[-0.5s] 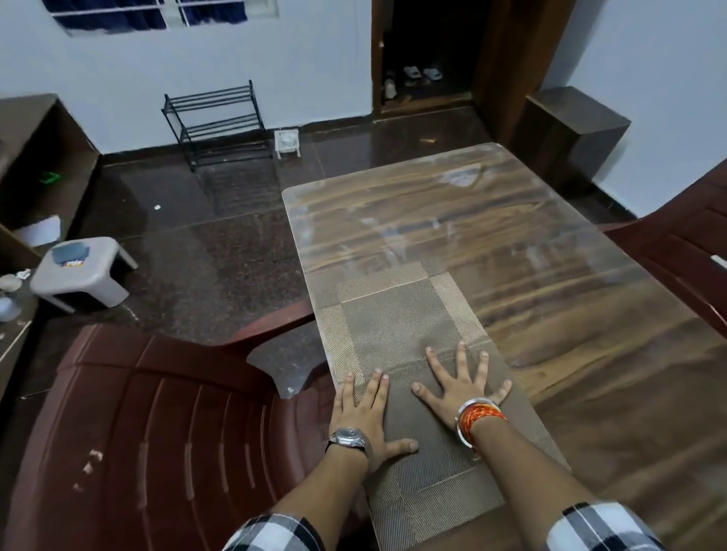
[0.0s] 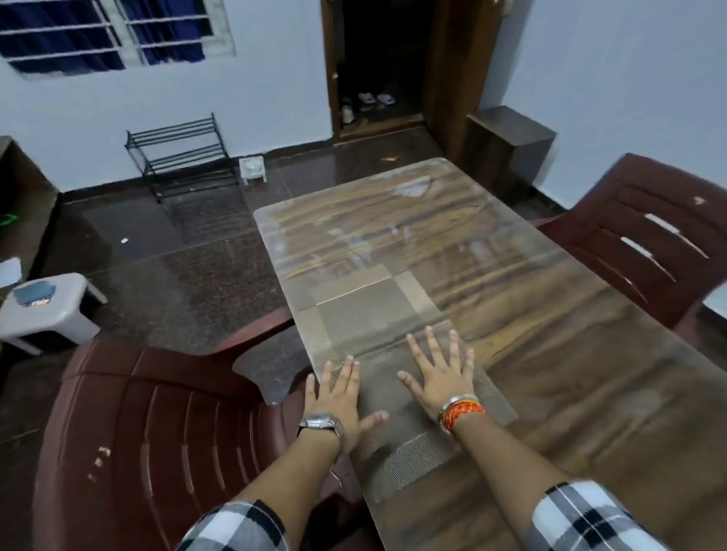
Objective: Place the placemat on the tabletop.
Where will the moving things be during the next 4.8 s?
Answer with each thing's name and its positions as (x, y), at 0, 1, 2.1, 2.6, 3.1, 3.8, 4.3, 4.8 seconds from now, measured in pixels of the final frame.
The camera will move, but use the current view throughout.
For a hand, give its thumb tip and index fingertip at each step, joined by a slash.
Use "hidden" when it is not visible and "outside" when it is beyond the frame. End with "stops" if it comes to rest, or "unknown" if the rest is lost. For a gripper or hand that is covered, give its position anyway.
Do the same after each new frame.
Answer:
brown woven placemat: hidden outside outside outside outside outside outside (719, 287)
left hand: (391, 408)/(354, 358) outside outside outside outside outside outside (723, 269)/(704, 261)
right hand: (400, 369)/(411, 331) outside outside outside outside outside outside outside

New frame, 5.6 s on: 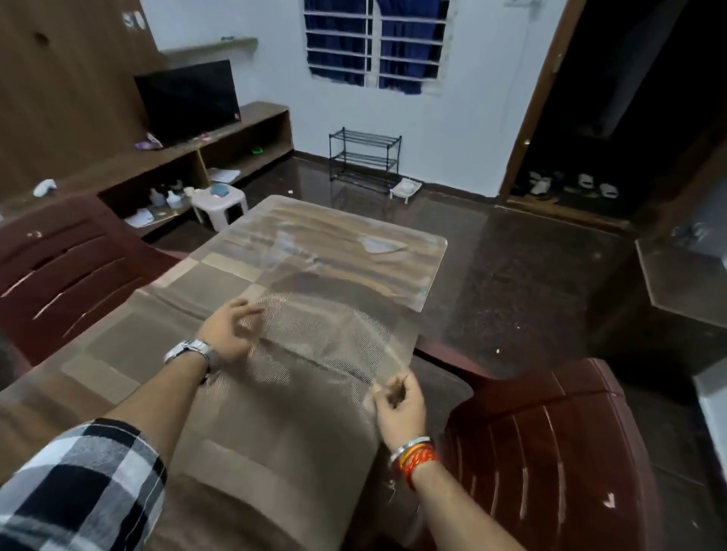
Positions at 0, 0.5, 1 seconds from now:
left hand: (252, 344)/(270, 310) (328, 377)/(307, 350) (346, 384)/(320, 354)
right hand: (375, 391)/(387, 389) (336, 402)/(351, 372) (346, 403)/(361, 372)

